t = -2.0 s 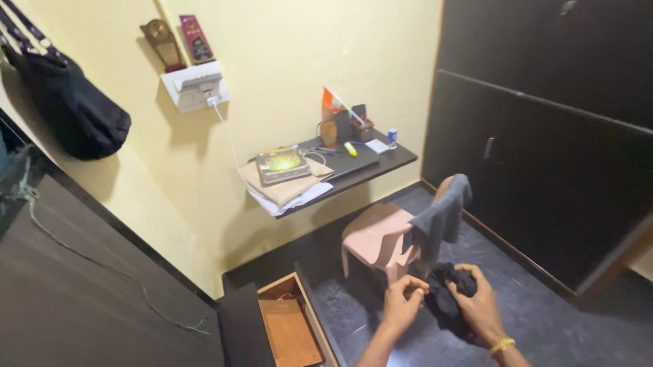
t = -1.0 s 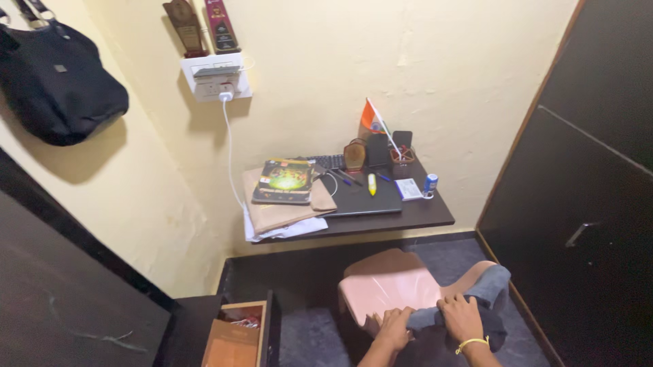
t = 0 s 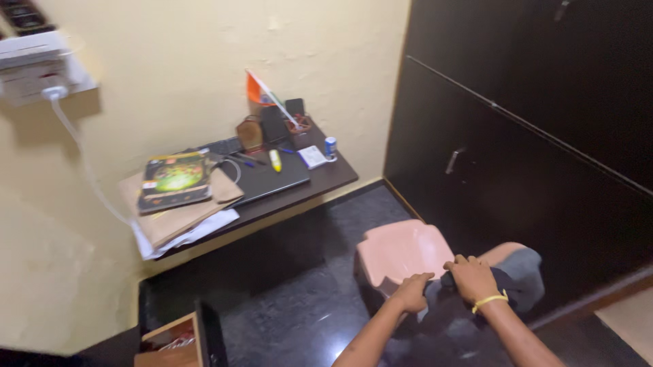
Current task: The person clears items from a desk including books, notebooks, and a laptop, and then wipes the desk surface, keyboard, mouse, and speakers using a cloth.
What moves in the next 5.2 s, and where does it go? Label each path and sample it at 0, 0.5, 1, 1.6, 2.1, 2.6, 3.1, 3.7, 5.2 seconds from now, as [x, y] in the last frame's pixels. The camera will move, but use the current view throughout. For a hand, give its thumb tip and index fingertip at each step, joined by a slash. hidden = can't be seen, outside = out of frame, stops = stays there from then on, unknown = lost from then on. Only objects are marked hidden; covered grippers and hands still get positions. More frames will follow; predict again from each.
black cloth: [495, 285] [323, 259] [234, 256] [257, 186] [238, 171] [255, 171] stops
pink plastic chair: [413, 260] [404, 235] stops
book with green cover: [175, 180] [175, 180] [175, 180] [175, 180] [169, 168] [184, 167] [220, 130] [378, 205] hidden
left hand: [423, 300]/[433, 272] [311, 261]/[302, 247] [203, 262]/[193, 248] [195, 203]/[191, 197] [161, 189]/[136, 179] [161, 183]/[156, 180] [173, 147]/[178, 139] [341, 189]/[346, 185] [195, 195]/[199, 191]
right hand: [458, 277]/[445, 266] [323, 255]/[319, 248] [225, 240]/[226, 228] [250, 170]/[253, 166] [213, 171]/[203, 147] [203, 174]/[212, 158] [233, 153]/[237, 150] [386, 224]/[383, 222] [213, 191]/[211, 186]

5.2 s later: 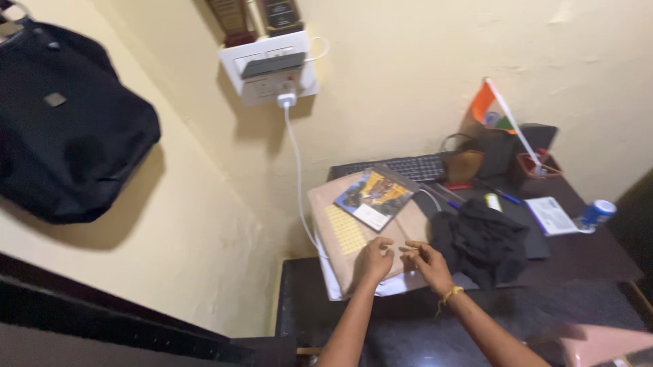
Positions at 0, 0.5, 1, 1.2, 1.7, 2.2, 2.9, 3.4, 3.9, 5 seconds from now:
notebook with blue and orange cover: [375, 197] [374, 196] [375, 191] [373, 195] [399, 181] [588, 240] outside outside outside outside
tan folder with yellow patch: [367, 232] [367, 232] [367, 232] [367, 232] [367, 232] [367, 232] [367, 232] [367, 232] [367, 232] [372, 218]
left hand: [389, 254]/[392, 247] [366, 259]/[349, 235] [352, 200]/[333, 189] [346, 197]/[331, 193] [365, 204]/[363, 200] [539, 244]/[543, 244] outside outside [514, 296]/[513, 292] [363, 222]/[362, 217]
right hand: [412, 255]/[407, 245] [391, 214]/[392, 220] [387, 207]/[386, 211] [387, 207]/[389, 215] [423, 211]/[418, 207] [610, 305]/[601, 287] outside outside [512, 275]/[505, 266] [389, 269]/[394, 231]

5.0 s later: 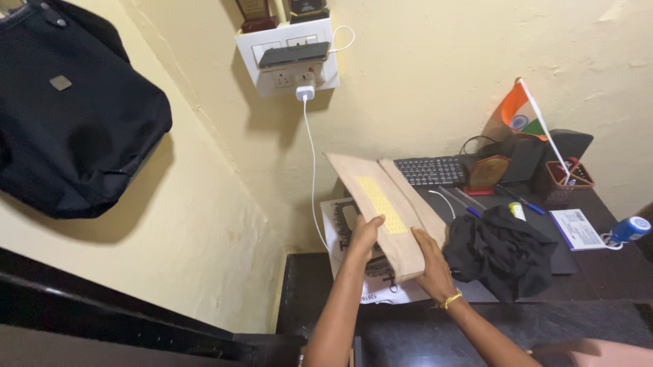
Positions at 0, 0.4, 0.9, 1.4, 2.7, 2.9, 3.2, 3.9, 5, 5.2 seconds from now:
tan folder with yellow patch: [390, 212] [434, 182] [617, 262] outside outside stops
spiral notebook with blue diary: [352, 224] [352, 224] [352, 224] [352, 224] [352, 224] [352, 224] [377, 232] [396, 232] outside outside
left hand: [382, 217]/[380, 212] [431, 209]/[432, 195] [635, 294]/[645, 281] outside [593, 331]/[595, 321] [492, 283]/[495, 274] [381, 256]/[374, 244] [382, 232]/[377, 225] outside/[652, 311] outside
right hand: [407, 268]/[415, 229] [466, 248]/[497, 220] outside outside [610, 341]/[607, 331] [517, 305]/[515, 292] [417, 263]/[414, 247] [401, 229]/[398, 237] outside outside

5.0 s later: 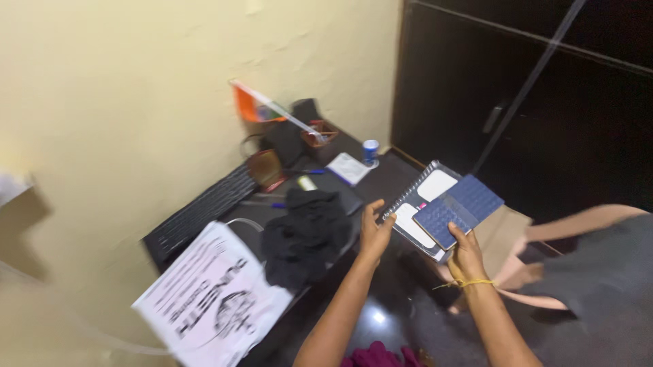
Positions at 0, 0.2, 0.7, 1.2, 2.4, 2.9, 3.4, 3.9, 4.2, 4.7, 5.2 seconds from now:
spiral notebook with blue diary: [441, 212] [479, 237] [470, 243] [456, 237] [456, 237] [456, 237] [456, 237] [456, 237] [456, 237] [456, 237] hidden
white printed bag: [212, 301] [212, 301] [212, 301] [212, 301] [212, 301] [212, 301] [207, 295] [193, 318] [180, 326] [280, 262] [472, 229]
white charging cable: [50, 315] [50, 315] [50, 315] [50, 315] [50, 315] [37, 359] [9, 280] stops
left hand: [394, 217]/[384, 204] [456, 236]/[448, 222] [490, 254]/[491, 241] [455, 234]/[454, 215] [178, 341]/[179, 337] outside [190, 334]/[184, 338] [184, 357]/[182, 337] outside/[147, 362] [223, 327]/[235, 273] [396, 214]/[419, 209]
right hand: [451, 225]/[452, 214] [485, 236]/[485, 234] [481, 228]/[481, 231] [440, 221]/[433, 216] [258, 266]/[249, 256] outside/[206, 330] [245, 338]/[206, 336] [222, 356]/[201, 342] [224, 304]/[231, 272] [335, 262]/[317, 261] [490, 244]/[481, 231]

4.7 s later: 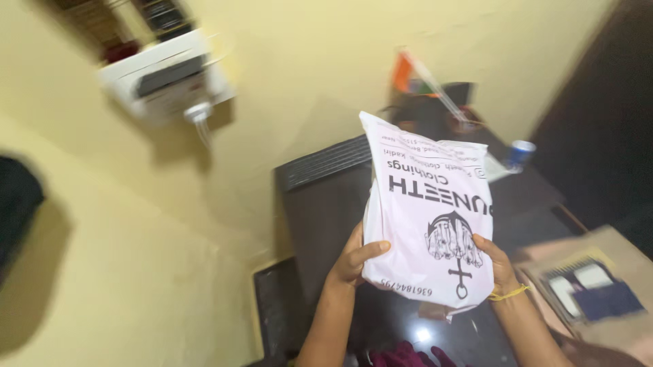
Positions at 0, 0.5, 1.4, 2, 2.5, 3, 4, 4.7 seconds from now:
black cloth: [430, 205] [430, 205] [430, 205] [430, 205] [389, 219] [324, 216] [304, 188] [287, 111]
white printed bag: [428, 216] [643, 266] [608, 289] [573, 288] stops
left hand: [386, 248]/[394, 209] [556, 216]/[584, 221] [601, 279]/[573, 260] [485, 238]/[489, 217] [317, 261]/[318, 251] [305, 250]/[302, 243] [305, 174]/[299, 168] [386, 175]/[401, 156]
right hand: [473, 239]/[451, 233] outside [632, 286]/[644, 290] [515, 215]/[530, 198] [404, 213]/[407, 199] [327, 246]/[323, 228] [336, 237]/[324, 223] [430, 174]/[439, 154]

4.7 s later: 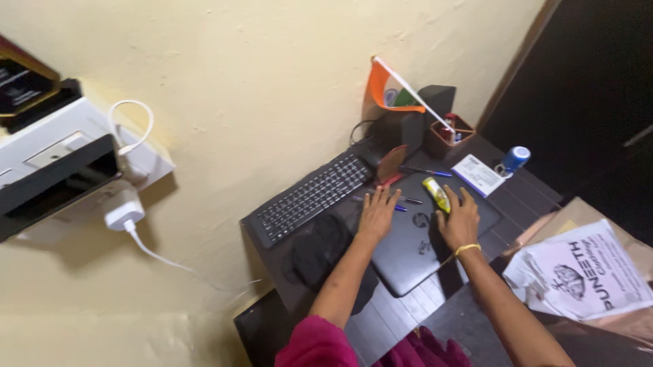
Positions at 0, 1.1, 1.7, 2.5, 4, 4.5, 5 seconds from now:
black HP laptop: [426, 232] [426, 232] [426, 232] [426, 232] [523, 255] [631, 286] [614, 272]
yellow glue bottle: [437, 194] [329, 231] [352, 223] [332, 211] [356, 223] hidden hidden
pair of clear pens: [400, 204] [340, 245] [361, 219] [345, 220] [381, 223] hidden hidden
blue pen: [431, 172] [431, 172] [411, 198] [342, 232] [372, 238] hidden hidden
left hand: [386, 215]/[398, 191] [338, 224]/[333, 217] [357, 218]/[356, 208] [345, 217]/[326, 201] [488, 232]/[458, 217] [622, 252]/[591, 237] [598, 249]/[579, 243]
right hand: [441, 213]/[448, 189] [374, 212]/[370, 208] [420, 212]/[420, 206] [364, 245]/[361, 219] [565, 278]/[569, 279] outside outside/[649, 289]

